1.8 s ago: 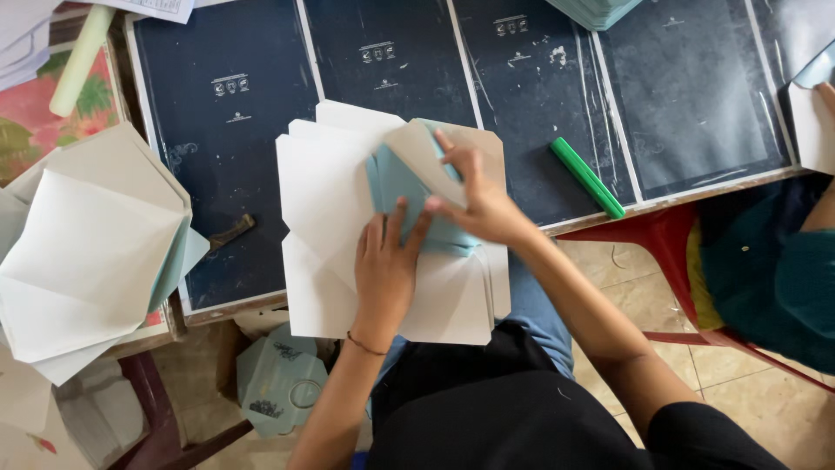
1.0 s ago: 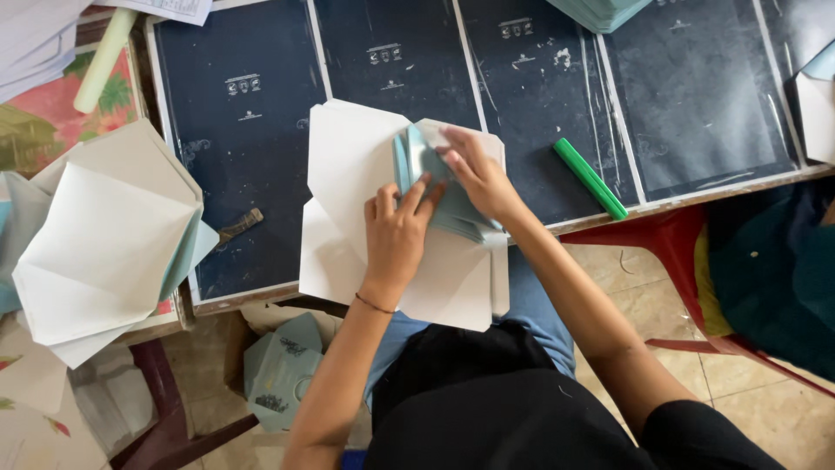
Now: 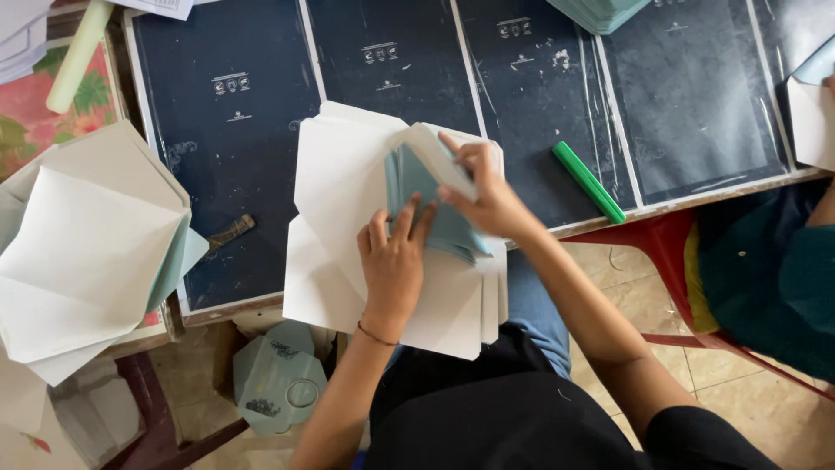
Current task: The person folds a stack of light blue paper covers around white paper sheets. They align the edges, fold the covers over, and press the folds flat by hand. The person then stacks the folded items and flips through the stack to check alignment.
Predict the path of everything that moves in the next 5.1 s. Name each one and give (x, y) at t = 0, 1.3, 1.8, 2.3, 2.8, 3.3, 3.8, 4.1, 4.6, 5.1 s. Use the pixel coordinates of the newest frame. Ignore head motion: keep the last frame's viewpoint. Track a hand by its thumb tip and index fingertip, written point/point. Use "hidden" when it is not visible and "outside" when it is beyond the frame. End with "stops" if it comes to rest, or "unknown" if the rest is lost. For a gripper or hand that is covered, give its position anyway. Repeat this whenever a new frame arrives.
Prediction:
stack of white and light blue envelope blanks: (391, 228) (349, 124) (233, 66) stops
white and light blue envelope blanks, thin batch: hidden (430, 312) (430, 312) (425, 217) (417, 210) (414, 224) (404, 221) (406, 222) (416, 221) (220, 71)
left hand: (417, 228)/(433, 210) (411, 281)/(414, 269) (447, 232)/(445, 205) (452, 239)/(444, 205) (446, 238)/(429, 187) (431, 230)/(446, 210) (437, 247)/(436, 211) (437, 243)/(435, 221) (426, 252)/(408, 226) (421, 254)/(413, 228)
right hand: (435, 192)/(455, 169) (463, 113)/(488, 56) (486, 116)/(494, 98) (471, 182)/(490, 153) (428, 216)/(423, 167) (473, 182)/(505, 154) (413, 224)/(428, 173) (413, 223)/(423, 161) (493, 207)/(496, 172) unknown

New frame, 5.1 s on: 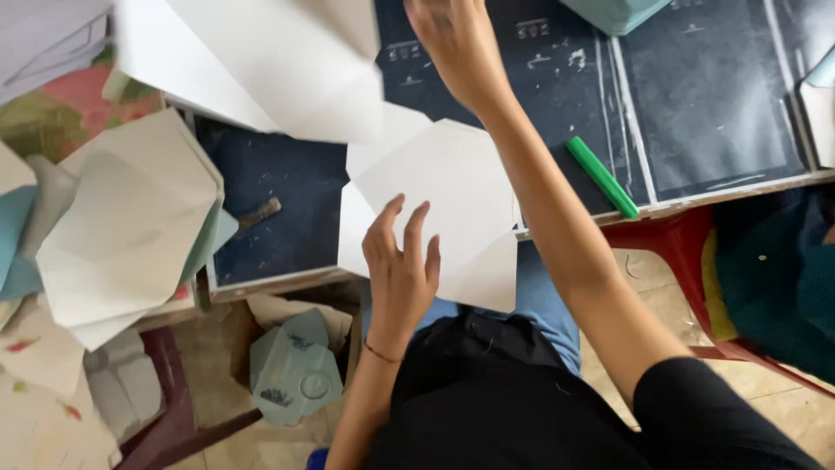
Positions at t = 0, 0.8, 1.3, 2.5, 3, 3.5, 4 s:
white and light blue envelope blanks, thin batch: (431, 209) (430, 202) (426, 201) (424, 198) (425, 201) (457, 195) (246, 91)
left hand: (434, 232)/(428, 205) (461, 226)/(453, 191) (442, 208)/(416, 164) (455, 217)/(445, 178) (453, 221)/(446, 177) (282, 227)/(217, 212) (195, 240)/(189, 228)

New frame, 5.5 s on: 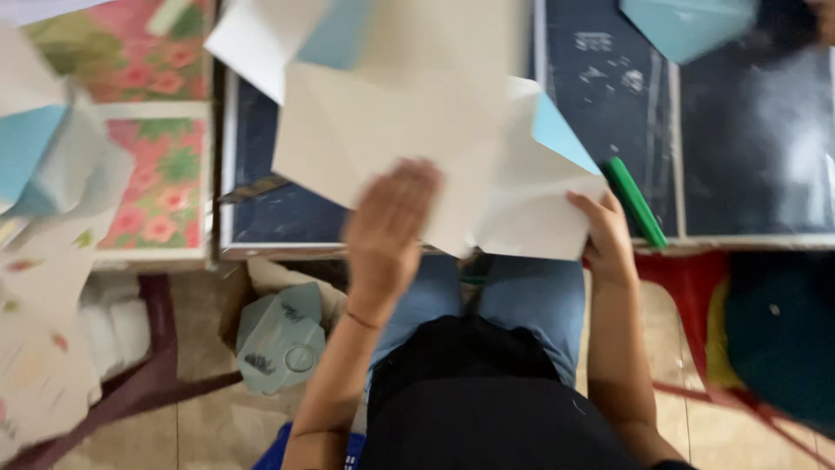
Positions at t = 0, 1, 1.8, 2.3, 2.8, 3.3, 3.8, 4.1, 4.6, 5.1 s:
stack of light blue printed covers with folded flaps: (457, 144) (532, 168) (602, 171) (562, 143) (476, 161) (536, 175) (479, 157) (458, 174) (460, 175) (466, 175)
white envelope blank with bright blue flaps: (26, 124) (26, 124) (26, 124) (26, 124) (26, 124) (26, 124) (26, 124) (26, 124) outside (434, 123)
left hand: (405, 201)/(429, 171) (563, 222)/(562, 211) (364, 166)/(358, 146) (416, 167)/(413, 163) (412, 168)/(409, 153) (448, 197)/(432, 161) (415, 161)/(414, 157) (271, 152)/(255, 153) (31, 151)/(9, 111) (431, 148)/(409, 71)
right hand: (568, 189)/(580, 175) (595, 197)/(605, 186) (638, 167)/(644, 147) (591, 152)/(589, 141) (523, 164)/(537, 165) (592, 173)/(599, 159) (532, 150)/(540, 134) (494, 167)/(525, 152) (496, 161)/(526, 147) (506, 160)/(533, 153)

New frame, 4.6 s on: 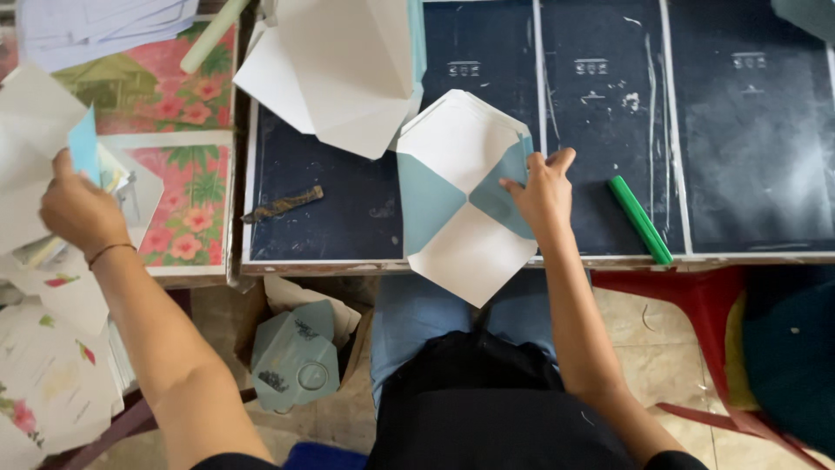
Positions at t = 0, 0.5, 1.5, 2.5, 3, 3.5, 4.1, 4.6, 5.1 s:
stack of light blue printed covers with folded flaps: (467, 196) (474, 196) (506, 230) (481, 190) (496, 172) (480, 132) (480, 132) (486, 183) (540, 160)
white envelope blank with bright blue flaps: (36, 157) (396, 148) (456, 174) (219, 158) (259, 208) (470, 247) (517, 134) hidden hidden
left hand: (76, 178)/(60, 143) (438, 171)/(416, 102) (395, 165)/(369, 157) (91, 231)/(76, 214) (179, 215)/(177, 201) (421, 177)/(442, 154) (404, 168)/(427, 185) (453, 205)/(420, 182) (470, 203)/(425, 161)
right hand: (502, 182)/(531, 168) (511, 182)/(538, 174) (538, 191)/(549, 173) (765, 118)/(822, 85) (523, 60)/(520, 67) (555, 92)/(532, 106) (600, 130)/(631, 93) (523, 181)/(560, 161) (578, 181)/(619, 144)

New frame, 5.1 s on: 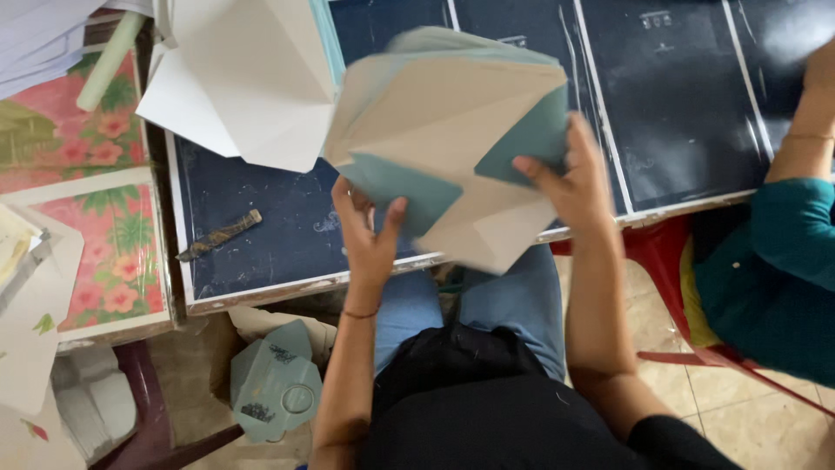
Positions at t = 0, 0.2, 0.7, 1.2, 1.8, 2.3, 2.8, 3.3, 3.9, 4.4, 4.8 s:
stack of light blue printed covers with folded flaps: (457, 150) (435, 160) (416, 202) (426, 193) (413, 108) (466, 150) (410, 84) (552, 19) outside outside outside
left hand: (407, 201)/(355, 166) (384, 205)/(357, 191) (402, 201)/(383, 150) (376, 184)/(342, 127) (439, 200)/(447, 211) (418, 179)/(348, 141) (368, 130)/(376, 134) (507, 37)/(478, 63) (435, 115)/(442, 103) (333, 158)/(285, 91) (350, 137)/(308, 83)
right hand: (507, 162)/(538, 120) (522, 157)/(543, 116) (442, 202)/(429, 166) (478, 178)/(476, 133) (578, 132)/(637, 101) (535, 190)/(544, 160) (584, 128)/(555, 99) (597, 126)/(637, 107) outside outside outside

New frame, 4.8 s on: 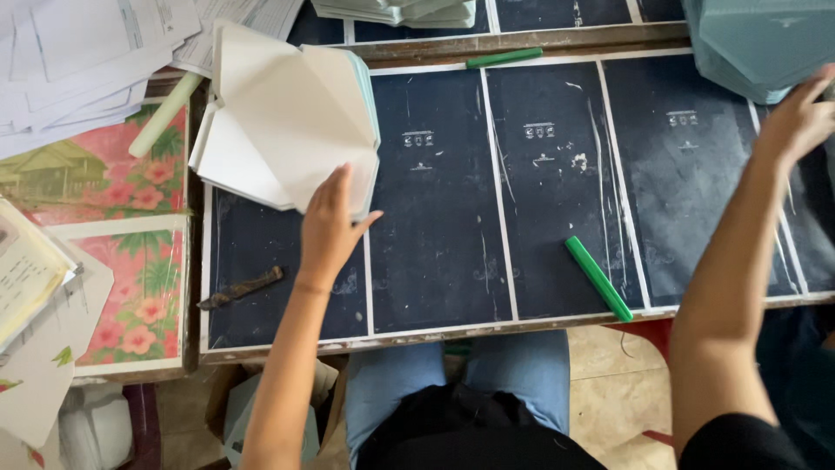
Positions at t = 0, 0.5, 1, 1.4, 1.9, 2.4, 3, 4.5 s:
stack of white and light blue envelope blanks: (287, 124) (361, 173) (414, 238) (451, 207) (466, 191) (490, 309) (477, 337) (460, 356)
left hand: (381, 216)/(349, 166) (397, 272)/(420, 249) (322, 276)/(301, 228) (360, 256)/(338, 224) (393, 317)/(387, 302) (432, 387)/(411, 348) (442, 359)/(408, 352) outside/(491, 460)
right hand: (832, 62)/(811, 89) (477, 231)/(455, 222) (530, 249)/(518, 243) (524, 235)/(549, 208) (546, 200)/(540, 210) (597, 360)/(545, 333) (536, 412)/(546, 411) (483, 403)/(475, 389)

